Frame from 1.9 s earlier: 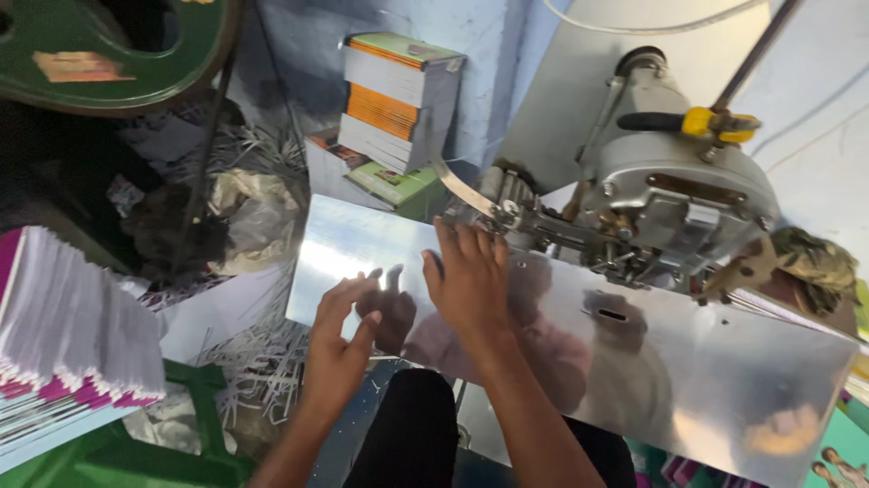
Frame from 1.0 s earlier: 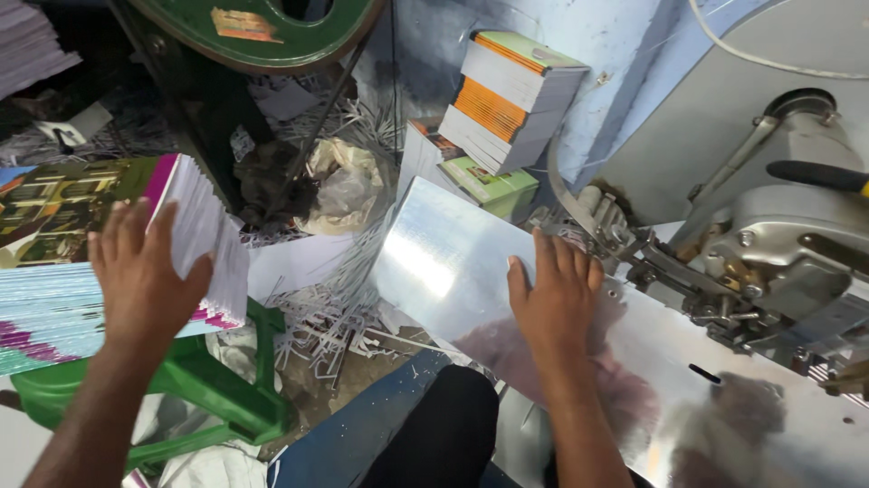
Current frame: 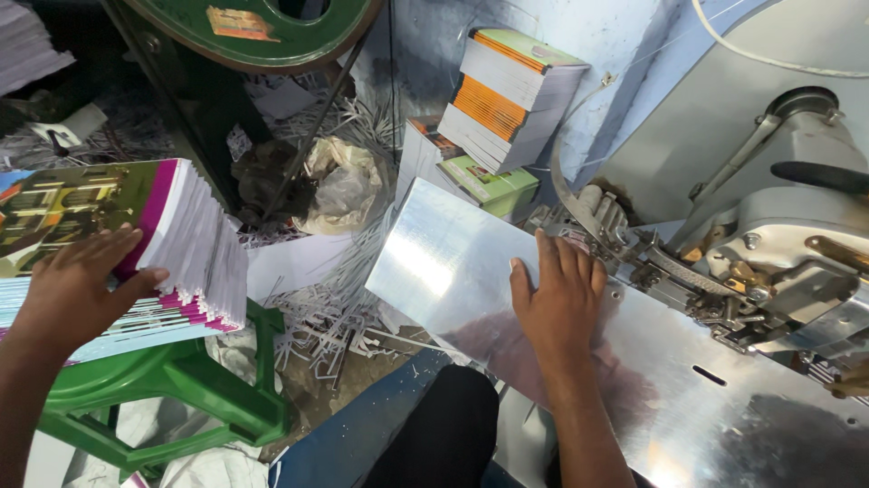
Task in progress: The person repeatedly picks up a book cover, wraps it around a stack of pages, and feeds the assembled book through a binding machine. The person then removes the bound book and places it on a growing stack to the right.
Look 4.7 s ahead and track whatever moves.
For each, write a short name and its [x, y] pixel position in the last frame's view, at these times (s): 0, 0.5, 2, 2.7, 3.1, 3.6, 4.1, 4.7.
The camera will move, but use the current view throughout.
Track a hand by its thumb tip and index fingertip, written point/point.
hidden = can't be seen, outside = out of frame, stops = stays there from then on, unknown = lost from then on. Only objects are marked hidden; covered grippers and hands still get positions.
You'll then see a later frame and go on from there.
folded booklet with teal, blue and magenta cover: [75, 214] [69, 220] [147, 248] [174, 255] [171, 252] [197, 251] [216, 253] [216, 256]
left hand: [162, 281]/[128, 235] [143, 279]/[147, 246] [304, 242]/[299, 223] [295, 192]/[294, 178] [280, 185]/[272, 173] [305, 189]/[303, 176] [329, 201]/[333, 182] [345, 205]/[342, 181]
right hand: [517, 261]/[542, 231] [516, 260]/[542, 231] [373, 275]/[372, 252] [396, 289]/[393, 266] [390, 291]/[412, 248] [394, 307]/[383, 305] [401, 310]/[389, 301] [404, 309]/[393, 302]

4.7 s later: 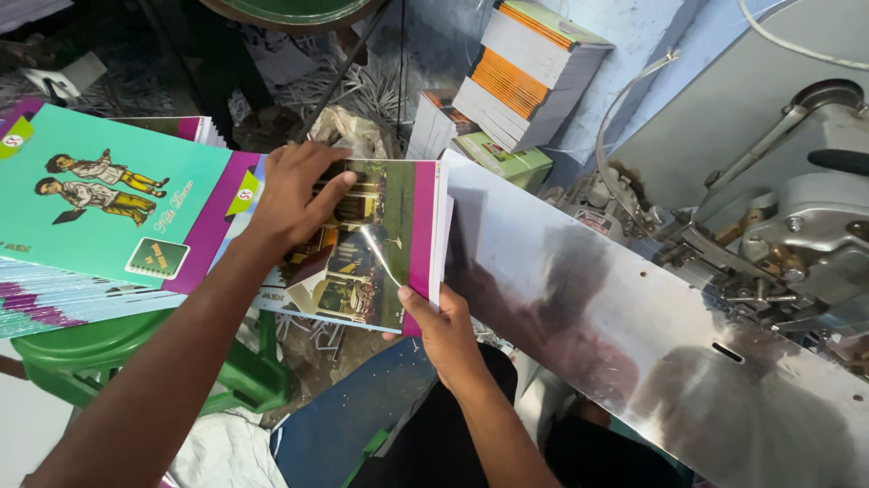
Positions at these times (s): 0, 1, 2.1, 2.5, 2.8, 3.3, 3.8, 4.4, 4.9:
folded booklet with teal, blue and magenta cover: [215, 224] [313, 239] [334, 215] [342, 212] [350, 215] [365, 206] [366, 203] [377, 183] [396, 196]
left hand: [348, 180]/[346, 155] [212, 119]/[190, 132] [77, 124]/[65, 116] [103, 83]/[95, 63] [126, 85]/[111, 65] [151, 69]/[143, 53] [155, 70]/[145, 54] [186, 38]/[174, 21] [256, 53]/[254, 37]
right hand: [405, 288]/[392, 282] [515, 327]/[501, 320] [541, 325]/[530, 316] [565, 347]/[556, 316] [584, 366]/[567, 339] [565, 369]/[554, 329] [545, 361]/[542, 316] [565, 317]/[555, 282] [598, 291]/[594, 265]

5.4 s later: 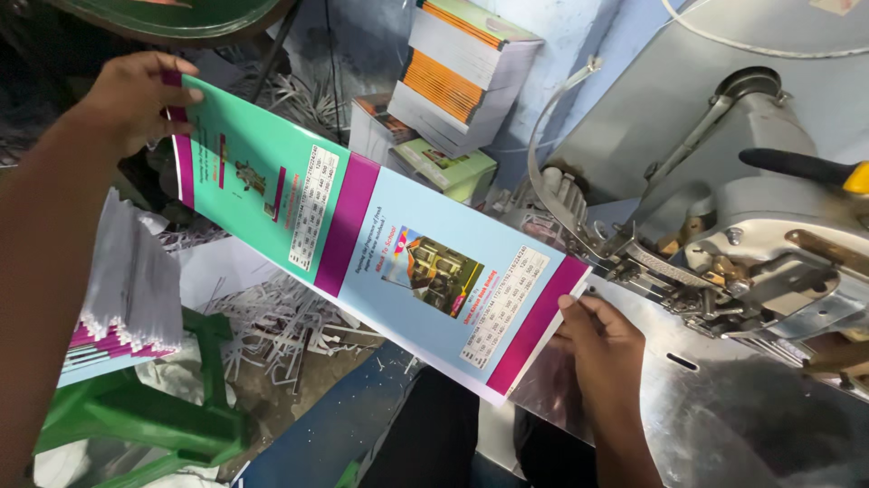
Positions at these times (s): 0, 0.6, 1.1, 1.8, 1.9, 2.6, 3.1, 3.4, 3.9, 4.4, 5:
folded booklet with teal, blue and magenta cover: [346, 224] [361, 249] [376, 247] [382, 251] [387, 254] [428, 272] [462, 284] [480, 292] [485, 298] [484, 299] [494, 305]
left hand: [195, 96]/[194, 80] [238, 117]/[242, 100] [265, 130]/[268, 107] [256, 130]/[247, 119] [260, 132]/[252, 116] [297, 147]/[299, 131] [325, 155]/[328, 139] [341, 164]/[344, 149] [346, 170]/[349, 153] [343, 168]/[346, 151] [353, 174]/[357, 156]
right hand: [567, 299]/[558, 298] [546, 334]/[597, 280] [547, 352]/[593, 291] [558, 358]/[619, 301] [561, 363]/[624, 307] [612, 381]/[675, 330] [692, 368]/[726, 343] [701, 352]/[728, 321] [704, 364]/[734, 325] [704, 365]/[732, 329] [699, 361]/[712, 323]

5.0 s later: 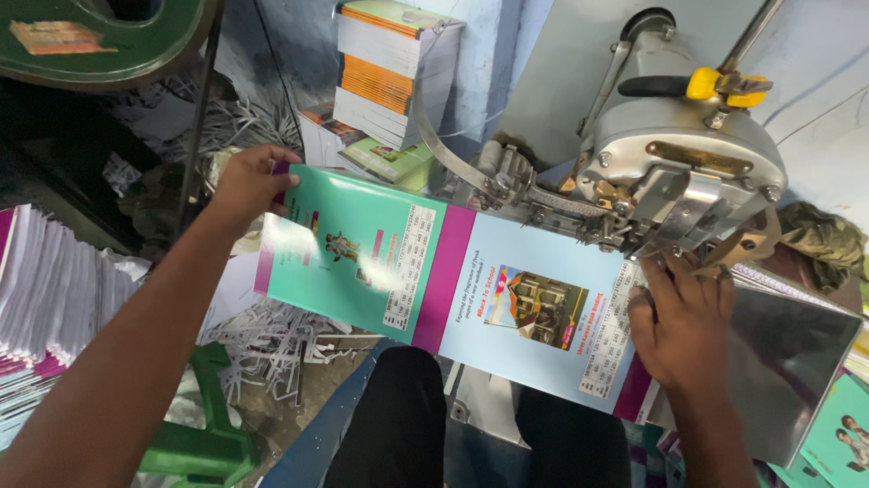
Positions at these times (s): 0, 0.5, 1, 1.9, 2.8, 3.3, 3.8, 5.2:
folded booklet with teal, blue and magenta cover: [445, 281] [472, 289] [492, 297] [518, 302] [546, 311] [559, 318] [563, 316] [594, 327]
left hand: [296, 181]/[297, 164] [322, 190]/[323, 169] [339, 195]/[342, 175] [362, 201]/[361, 178] [386, 209]/[385, 185] [397, 215]/[397, 191] [402, 214]/[402, 190] [415, 236]/[418, 220]
right hand: [637, 297]/[646, 259] [669, 314]/[670, 268] [693, 323]/[710, 292] [648, 308]/[657, 263] [677, 312]/[686, 274] [696, 316]/[710, 286] [695, 314]/[714, 288] [698, 301]/[731, 280]

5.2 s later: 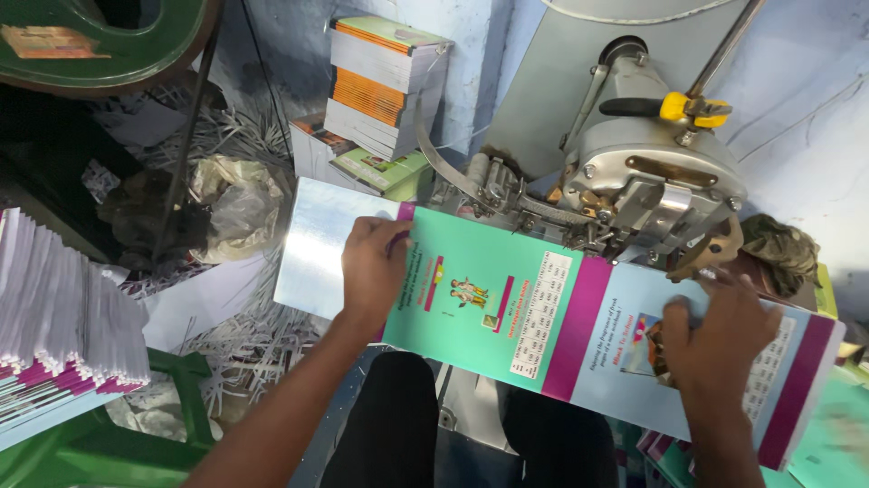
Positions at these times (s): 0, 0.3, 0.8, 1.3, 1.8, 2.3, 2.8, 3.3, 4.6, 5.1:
folded booklet with teal, blue and magenta cover: [578, 328] [596, 332] [615, 342] [625, 346] [631, 349] [635, 353] [651, 356] [682, 362] [710, 379] [720, 374]
left hand: [404, 241]/[408, 226] [420, 246]/[424, 227] [438, 254]/[444, 237] [445, 256]/[456, 240] [451, 259]/[464, 246] [453, 259]/[466, 244] [465, 267]/[479, 252] [494, 277]/[510, 263] [508, 291]/[527, 273] [516, 289]/[533, 275]
right hand: [675, 302]/[705, 282] [621, 299]/[639, 258] [626, 303]/[654, 267] [637, 305]/[665, 276] [640, 311]/[642, 268] [640, 311]/[645, 268] [626, 305]/[650, 267] [605, 303]/[629, 267] [625, 309]/[647, 275] [631, 312]/[655, 277]

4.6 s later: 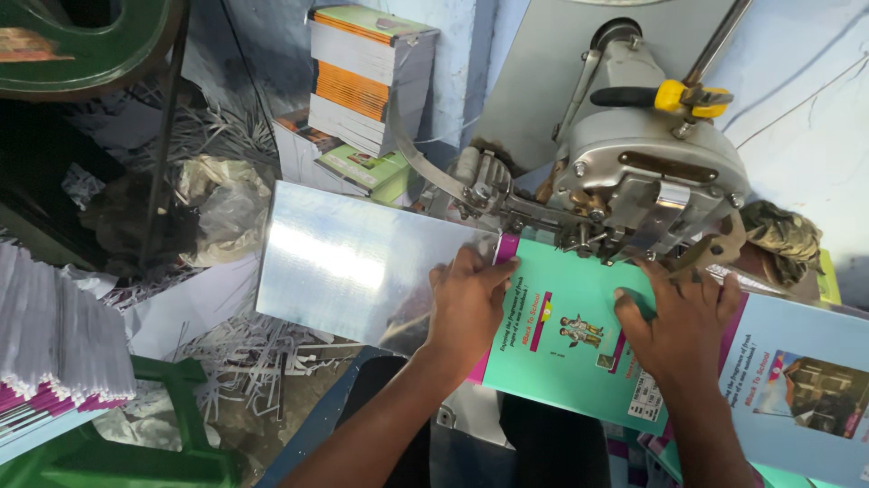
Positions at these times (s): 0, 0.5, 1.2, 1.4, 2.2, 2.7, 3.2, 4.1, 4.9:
folded booklet with teal, blue and magenta cover: [706, 369] [716, 363] [758, 372] [761, 373] [773, 375] [778, 400] [805, 403] outside outside
left hand: [498, 286]/[518, 266] [507, 283]/[523, 268] [548, 298]/[564, 276] [551, 303]/[566, 277] [558, 314]/[575, 279] [563, 317]/[581, 281] [564, 333]/[579, 291] [626, 354]/[635, 300] [649, 373]/[653, 300]
right hand: [619, 300]/[640, 263] [626, 302]/[649, 265] [624, 307]/[641, 260] [626, 309]/[645, 261] [642, 312]/[652, 267] [676, 338]/[697, 265] [755, 366]/[742, 290] outside outside

